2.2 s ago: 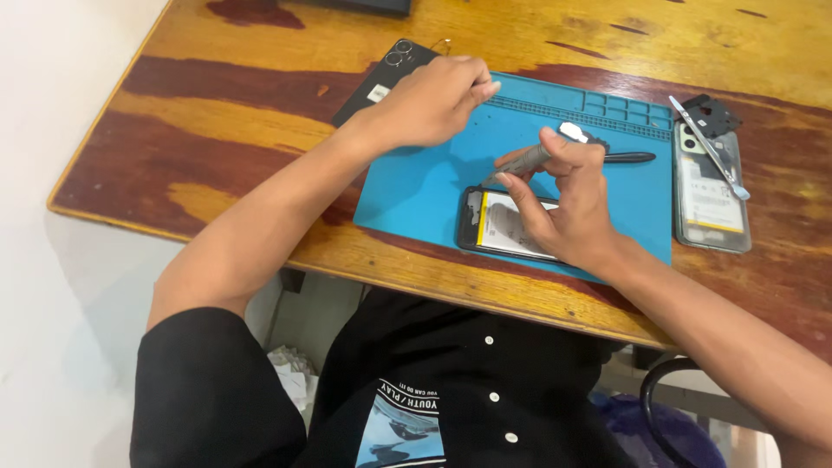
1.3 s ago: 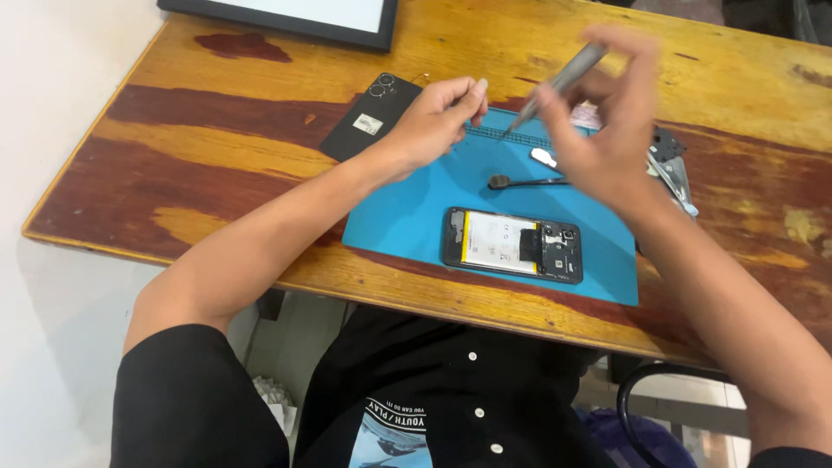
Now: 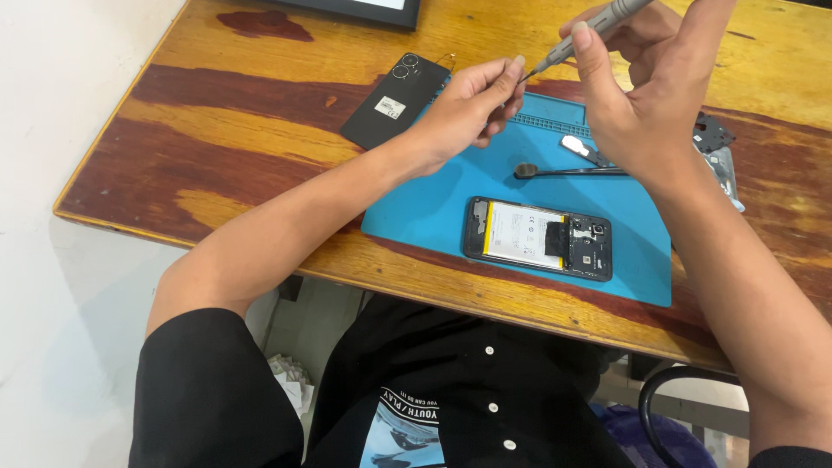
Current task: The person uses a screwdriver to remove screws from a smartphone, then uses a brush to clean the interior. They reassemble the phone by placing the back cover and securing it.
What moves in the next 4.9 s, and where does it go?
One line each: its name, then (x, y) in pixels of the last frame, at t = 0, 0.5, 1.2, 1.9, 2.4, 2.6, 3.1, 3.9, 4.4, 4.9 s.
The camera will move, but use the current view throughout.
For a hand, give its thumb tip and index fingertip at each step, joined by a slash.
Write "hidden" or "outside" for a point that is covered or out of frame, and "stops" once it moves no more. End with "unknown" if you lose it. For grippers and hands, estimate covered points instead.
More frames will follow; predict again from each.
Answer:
grey precision screwdriver: (585, 34) (581, 40) (485, 168) (476, 199) (481, 199) (482, 199) (481, 203) (531, 207) (541, 199) (566, 184)
left hand: (518, 61)/(515, 101) (521, 60)/(517, 100) (462, 229)/(474, 230) (455, 239)/(461, 236) (457, 240)/(471, 245) (455, 240)/(471, 244) (450, 240)/(462, 238) (462, 258)/(462, 251) (461, 250)/(455, 248) (480, 232)/(475, 229)
right hand: (588, 50)/outside (588, 47)/outside (479, 190)/(481, 128) (477, 220)/(477, 173) (482, 224)/(481, 174) (483, 222)/(483, 172) (479, 226)/(483, 180) (533, 240)/(541, 171) (538, 229)/(550, 155) (566, 216)/(588, 133)

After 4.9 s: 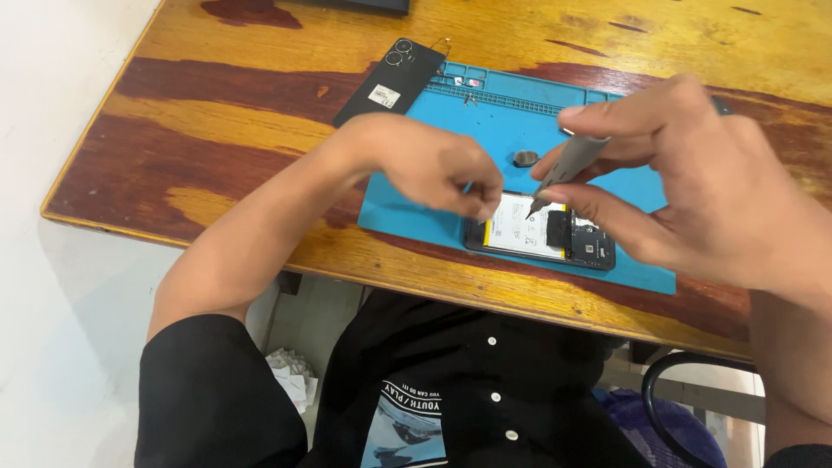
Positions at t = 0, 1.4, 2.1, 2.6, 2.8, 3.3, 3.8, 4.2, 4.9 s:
grey precision screwdriver: (567, 164) (594, 125) (595, 120) (596, 121) (591, 126) (599, 122) (596, 125) (608, 115) (629, 78)
left hand: (480, 216)/(475, 214) (487, 150)/(466, 155) (468, 158)/(476, 149) (468, 164)/(479, 154) (476, 162)/(475, 152) (470, 154)/(475, 139) (497, 146)/(486, 135) (528, 136)/(515, 142) (543, 96)/(532, 131)
right hand: (568, 196)/(590, 109) (583, 144)/(629, 60) (582, 142)/(624, 56) (577, 144)/(622, 55) (578, 148)/(622, 61) (583, 146)/(626, 56) (581, 147)/(628, 62) (589, 133)/(656, 57) (615, 105)/outside

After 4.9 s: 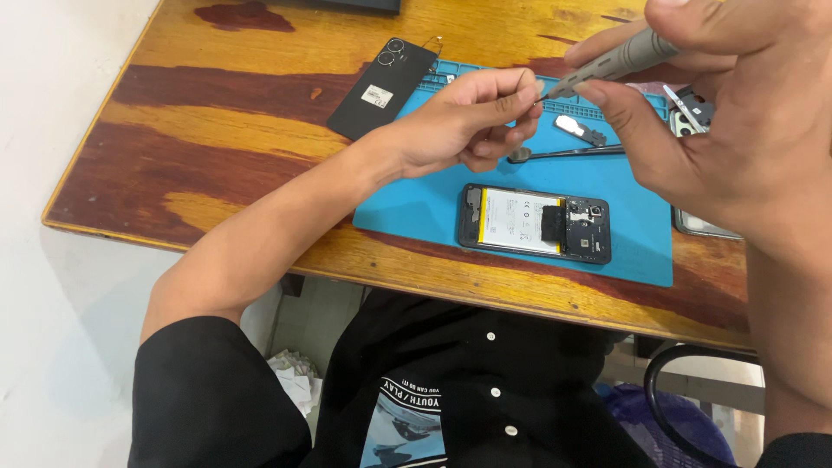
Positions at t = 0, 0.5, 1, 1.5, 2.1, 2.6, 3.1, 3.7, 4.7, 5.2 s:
grey precision screwdriver: (611, 65) (613, 65) (611, 68) (600, 86) (504, 139) (519, 135) (533, 139) (607, 24) (543, 53) (543, 73)
left hand: (531, 87)/(523, 124) (535, 86)/(524, 124) (533, 93)/(522, 128) (520, 147)/(520, 151) (459, 190)/(468, 183) (428, 236)/(434, 211) (432, 235)/(431, 235) (488, 46)/(488, 71) (487, 87)/(491, 110) (480, 152)/(492, 151)
right hand: (600, 93)/outside (601, 92)/(666, 2) (599, 90)/(662, 0) (594, 113)/(645, 10) (501, 165)/(510, 109) (510, 161)/(526, 93) (521, 168)/(544, 87) (591, 49)/outside (545, 59)/(572, 32) (537, 93)/(572, 32)

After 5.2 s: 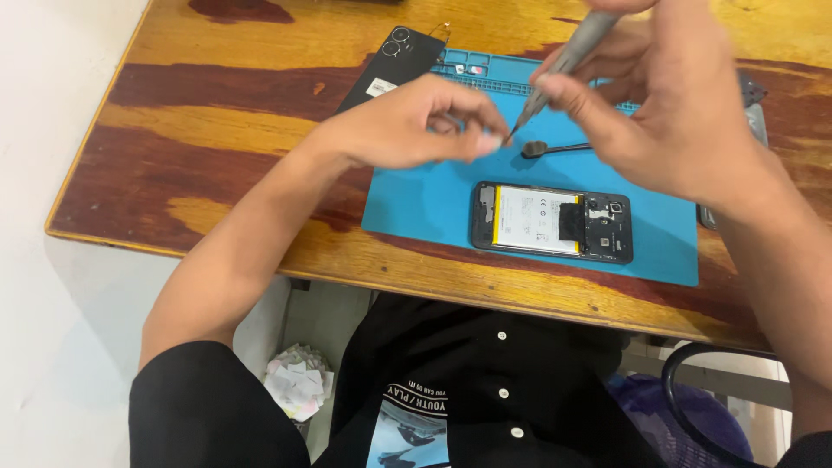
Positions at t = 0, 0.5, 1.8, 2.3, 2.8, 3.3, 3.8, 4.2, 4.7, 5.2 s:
grey precision screwdriver: (564, 65) (485, 183) (519, 193) (527, 201) (517, 215) (510, 230) (512, 228) (513, 226) (565, 95) (564, 86)
left hand: (494, 149)/(506, 146) (448, 255)/(470, 242) (452, 118)/(459, 114) (456, 101)/(460, 93) (485, 112)/(484, 100) (487, 96)/(480, 91) (498, 90)/(486, 91) (497, 87)/(490, 98) (491, 79)/(486, 98) (493, 84)/(485, 105)
right hand: (558, 86)/(599, 19) (488, 204)/(478, 147) (494, 213)/(521, 181) (502, 218)/(548, 192) (495, 240)/(492, 224) (498, 254)/(517, 230) (518, 243)/(517, 225) (501, 252)/(517, 227) (546, 113)/(555, 81) (538, 101)/(549, 70)

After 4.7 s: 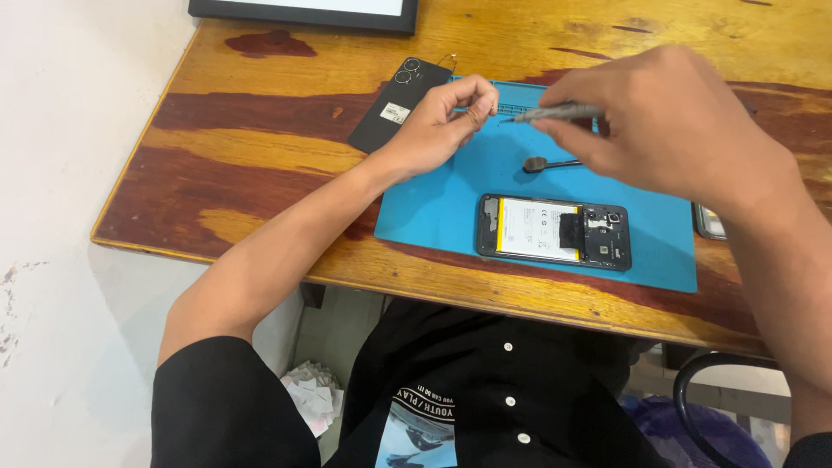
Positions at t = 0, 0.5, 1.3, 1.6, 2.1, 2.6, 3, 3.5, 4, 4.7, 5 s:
grey precision screwdriver: (559, 113) (558, 106) (559, 107) (572, 128) (545, 171) (543, 174) (539, 168) stops
left hand: (494, 101)/(490, 119) (495, 105)/(489, 125) (497, 108)/(491, 128) (503, 155)/(509, 164) (494, 194)/(493, 207) (500, 198)/(494, 208) (502, 190)/(488, 199) (492, 189)/(496, 191) (478, 194)/(496, 194) stops
right hand: (542, 129)/(549, 101) (535, 119)/(544, 92) (542, 124)/(549, 97) (552, 150)/(559, 129) (522, 198)/(527, 177) (532, 201)/(528, 174) (532, 195)/(526, 168) (533, 187)/(531, 167) stops

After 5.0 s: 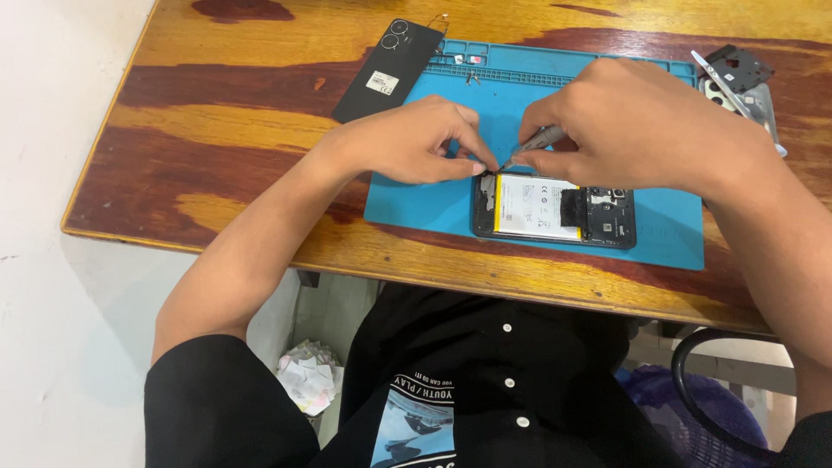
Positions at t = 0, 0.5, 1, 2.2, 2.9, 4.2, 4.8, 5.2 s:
grey precision screwdriver: (542, 139) (543, 138) (533, 136) (537, 134) (502, 148) (511, 137) (511, 141) (503, 158)
left hand: (474, 172)/(498, 171) (475, 173)/(498, 170) (477, 173)/(494, 168) (476, 174)/(496, 170) (473, 173)/(492, 167) (474, 162)/(490, 158) (474, 162)/(491, 156) (492, 102)/(492, 88)
right hand: (530, 165)/(535, 144) (527, 167)/(536, 144) (532, 165)/(523, 123) (532, 151)/(527, 139) (508, 138)/(536, 126) (531, 152)/(510, 117) (536, 146)/(516, 124) (499, 149)/(558, 132)

